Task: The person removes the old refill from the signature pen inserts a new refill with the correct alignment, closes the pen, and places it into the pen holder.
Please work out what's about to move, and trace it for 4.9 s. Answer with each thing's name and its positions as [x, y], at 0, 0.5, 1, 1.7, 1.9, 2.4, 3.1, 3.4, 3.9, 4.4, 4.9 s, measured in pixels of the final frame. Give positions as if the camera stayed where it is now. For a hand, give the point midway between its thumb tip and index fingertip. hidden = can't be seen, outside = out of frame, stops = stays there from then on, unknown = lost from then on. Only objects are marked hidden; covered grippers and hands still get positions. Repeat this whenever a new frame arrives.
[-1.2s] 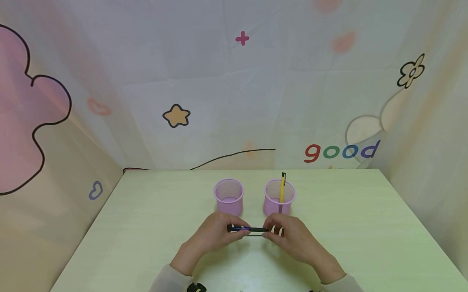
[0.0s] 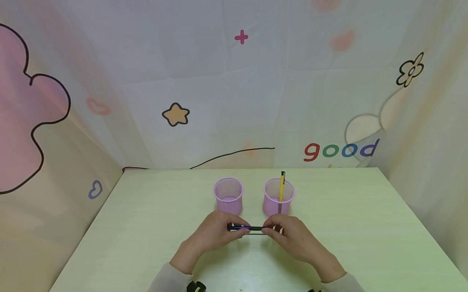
left hand: [251, 226] [251, 226] [249, 226] [245, 222] [245, 220] [244, 216] [249, 217] [254, 218] [258, 215] stops
right hand: [263, 227] [264, 227] [265, 226] [268, 227] [268, 227] [264, 229] [256, 228] [253, 228] [254, 226] stops

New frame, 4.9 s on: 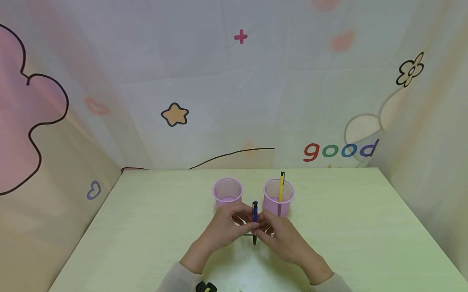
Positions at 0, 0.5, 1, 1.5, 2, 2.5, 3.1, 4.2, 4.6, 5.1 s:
blue and black pen: [255, 224] [261, 224] [267, 225] [271, 221] [273, 219] [274, 217] [275, 215] [286, 199] [287, 190] [290, 181]
left hand: [259, 217] [257, 204] [262, 201] [267, 197] [272, 194] [274, 192] stops
right hand: [254, 224] [259, 224] [265, 225] [270, 222] [272, 220] [273, 217] [273, 215] [285, 185] [288, 177] [290, 169]

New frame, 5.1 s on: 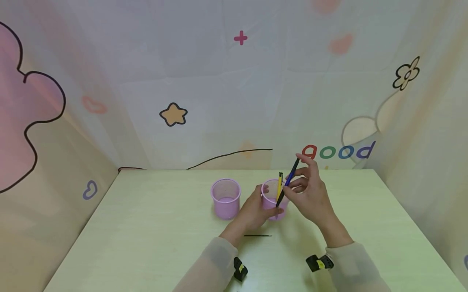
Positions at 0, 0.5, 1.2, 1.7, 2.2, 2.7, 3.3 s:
blue and black pen: [288, 182] [289, 176] [283, 179] [279, 186] [276, 191] stops
right hand: [289, 170] [290, 164] [283, 165] [276, 173] [272, 177] stops

